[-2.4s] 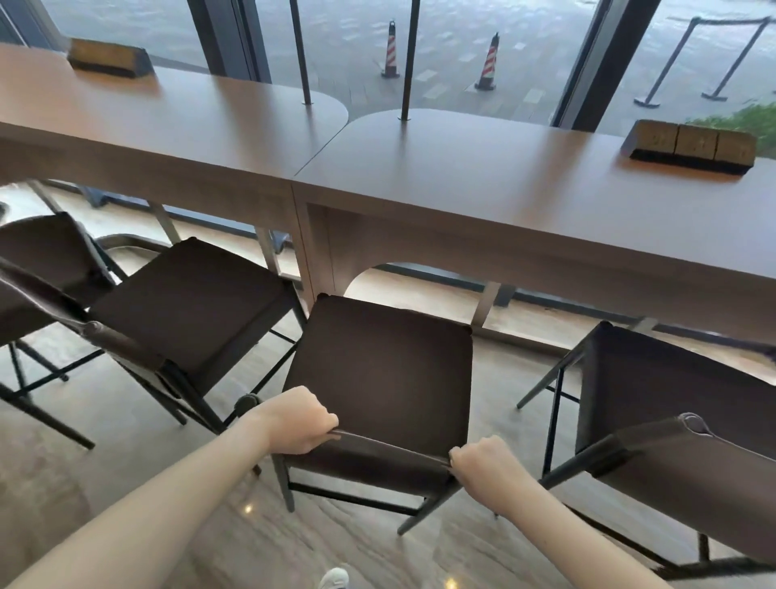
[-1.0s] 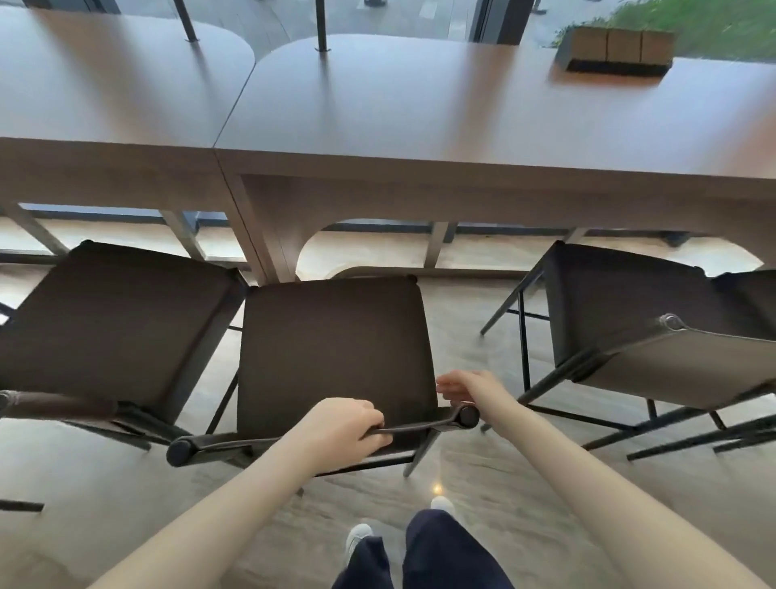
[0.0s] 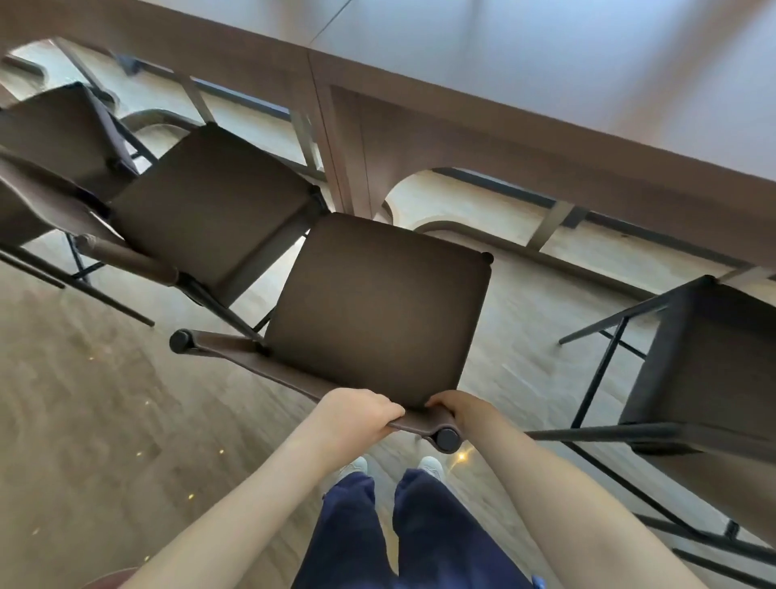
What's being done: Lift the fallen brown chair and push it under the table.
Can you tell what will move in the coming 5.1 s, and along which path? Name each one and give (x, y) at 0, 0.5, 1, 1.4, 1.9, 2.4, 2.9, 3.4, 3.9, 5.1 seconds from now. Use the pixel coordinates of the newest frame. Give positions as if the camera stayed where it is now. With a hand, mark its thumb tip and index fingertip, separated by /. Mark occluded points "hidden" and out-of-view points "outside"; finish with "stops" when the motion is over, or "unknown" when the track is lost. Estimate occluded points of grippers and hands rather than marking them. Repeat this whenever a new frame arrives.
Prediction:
dark brown high chair: (373, 318) (376, 322) (399, 324) (435, 335) (442, 336) (462, 328) (473, 327) (465, 309) (465, 301) (471, 286)
left hand: (394, 410)/(409, 391) (369, 446)/(383, 430) (448, 433)/(464, 421) (492, 445)/(515, 442) (535, 437)/(559, 427) (427, 405)/(445, 391) (378, 394)/(385, 391) (384, 332)/(379, 327) (367, 303)/(353, 302) (406, 283)/(401, 277)
right hand: (423, 413)/(429, 418) (434, 413)/(441, 417) (497, 402)/(500, 406) (551, 425)/(556, 429) (572, 414)/(568, 419) (569, 441)/(566, 439) (570, 433)/(606, 465) (521, 397)/(553, 430) (507, 374)/(541, 400) (537, 347)/(564, 376)

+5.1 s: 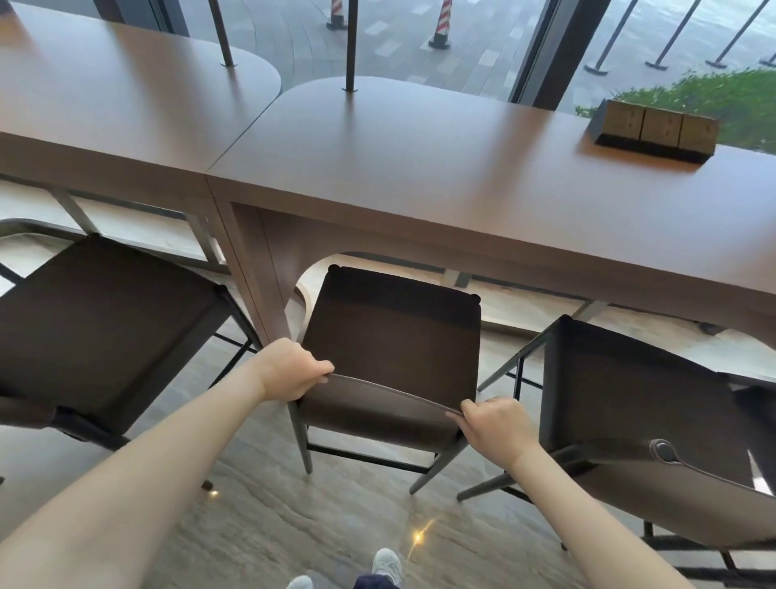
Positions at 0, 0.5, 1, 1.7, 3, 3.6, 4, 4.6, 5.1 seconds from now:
dark brown high chair: (390, 355) (385, 354) (300, 340) stops
left hand: (328, 371)/(322, 366) (333, 371)/(313, 362) (317, 299)/(354, 309) outside outside outside outside outside outside
right hand: (453, 406)/(480, 428) (432, 409)/(461, 416) (447, 328)/(423, 324) (188, 322)/(162, 337) outside outside outside outside outside

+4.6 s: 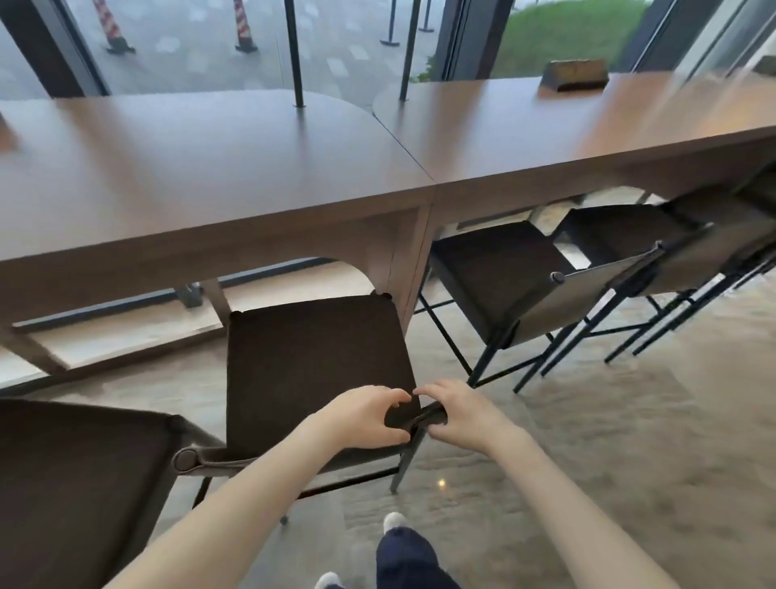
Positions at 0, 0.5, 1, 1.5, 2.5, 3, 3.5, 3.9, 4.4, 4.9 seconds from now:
dark brown high chair: (315, 383) (320, 384) (324, 364) (330, 356) (349, 344) (343, 346) (332, 346) (332, 343) (350, 331) (352, 336)
left hand: (408, 433)/(411, 394) (393, 420)/(389, 431) (403, 382)/(397, 392) (419, 360)/(413, 370) (360, 401)/(353, 383) (305, 405)/(283, 411) (286, 406)/(268, 413) (345, 384)/(320, 398) (366, 370)/(345, 385) (298, 332)/(324, 335)
right hand: (430, 426)/(414, 392) (426, 412)/(435, 411) (428, 372)/(435, 370) (439, 347)/(443, 345) (385, 383)/(380, 374) (334, 393)/(347, 390) (319, 396)/(334, 393) (392, 366)/(404, 362) (411, 349)/(429, 344) (412, 287)/(397, 294)

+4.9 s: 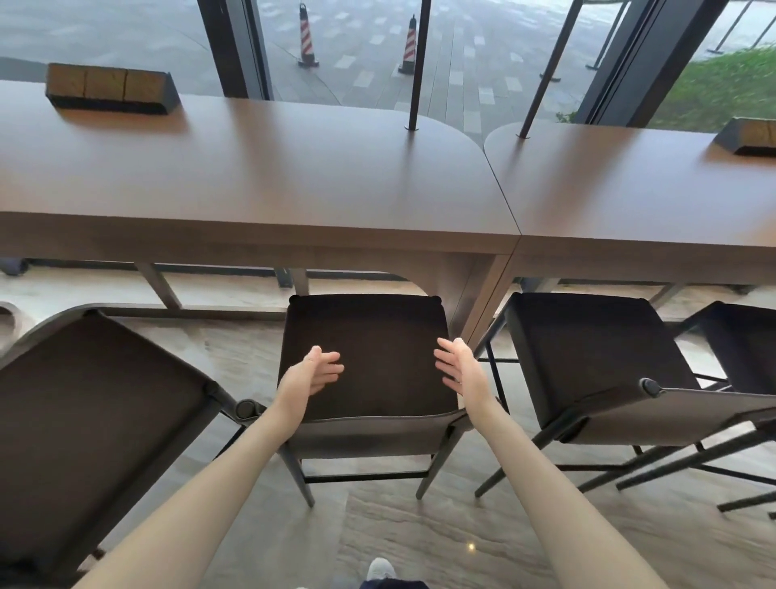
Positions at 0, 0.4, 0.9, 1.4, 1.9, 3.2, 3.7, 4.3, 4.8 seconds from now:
dark brown high chair: (87, 431) (87, 431) (87, 431) (87, 431) (87, 431) (87, 431) (41, 430) (29, 435) (37, 411)
left hand: (315, 349)/(342, 359) (294, 342)/(313, 338) (165, 362)/(187, 348) outside outside outside outside outside outside
right hand: (449, 340)/(434, 341) (472, 333)/(443, 331) (358, 312)/(336, 315) (85, 409)/(59, 431) outside outside outside outside outside

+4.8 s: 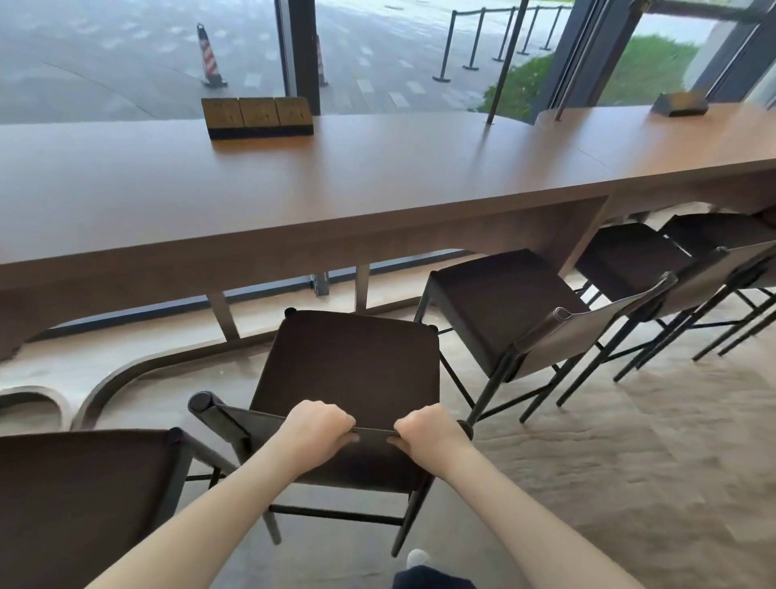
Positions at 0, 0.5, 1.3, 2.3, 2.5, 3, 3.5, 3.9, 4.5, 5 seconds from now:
dark brown high chair: (346, 391) (356, 371) (355, 359) (371, 354) (366, 355) (353, 356) (351, 355) (258, 422) stops
left hand: (360, 426)/(344, 427) (391, 397)/(375, 402) (394, 384)/(388, 391) (371, 391)/(360, 390) (334, 396)/(321, 402) (329, 404)/(301, 411) (334, 400)/(302, 416) (300, 350)/(317, 356) (204, 364)/(240, 350) outside
right hand: (388, 428)/(403, 426) (449, 424)/(453, 411) (464, 381)/(461, 379) (399, 379)/(407, 378) (360, 391)/(363, 388) (338, 397)/(359, 394) (331, 400)/(351, 404) (388, 318)/(365, 326) (347, 294)/(326, 306) (64, 556)/outside

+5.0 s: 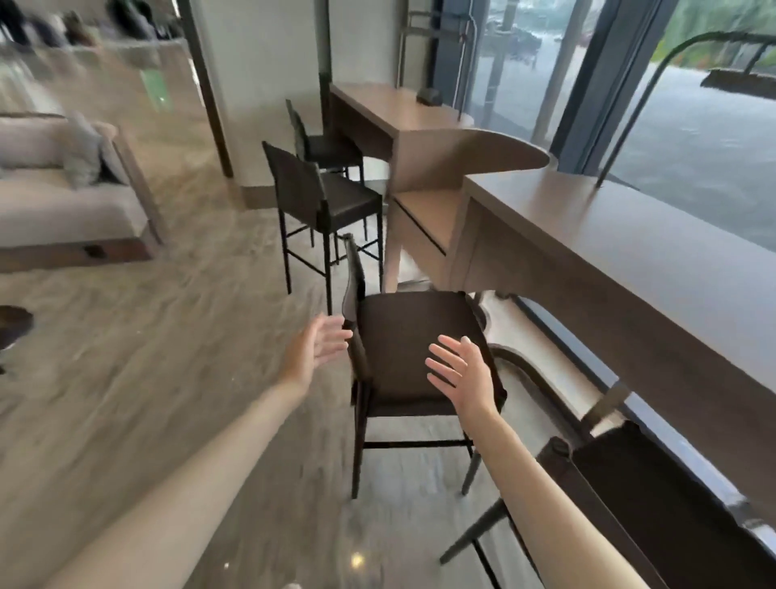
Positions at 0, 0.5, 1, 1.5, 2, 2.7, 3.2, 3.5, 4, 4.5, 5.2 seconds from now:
dark brown high chair: (418, 352) (418, 352) (418, 352) (418, 352) (406, 340) (409, 347) (425, 341) (439, 344) (456, 353) (461, 364) (463, 366)
left hand: (321, 314)/(348, 324) (158, 310)/(188, 315) (194, 244)/(215, 252) (321, 249)/(336, 234) (337, 273)/(362, 276) (347, 305)/(352, 306) (373, 302)/(374, 303) (399, 310)/(401, 312) (436, 329)/(431, 330) (449, 348)/(442, 349) (439, 352)/(451, 351)
right hand: (460, 339)/(436, 340) (298, 312)/(282, 317) (310, 302)/(305, 302) (347, 274)/(354, 261) (372, 281)/(383, 270) (346, 326)/(351, 337) (379, 322)/(389, 335) (409, 329)/(422, 343) (452, 352)/(468, 366) (470, 377)/(485, 392) (447, 375)/(466, 376)

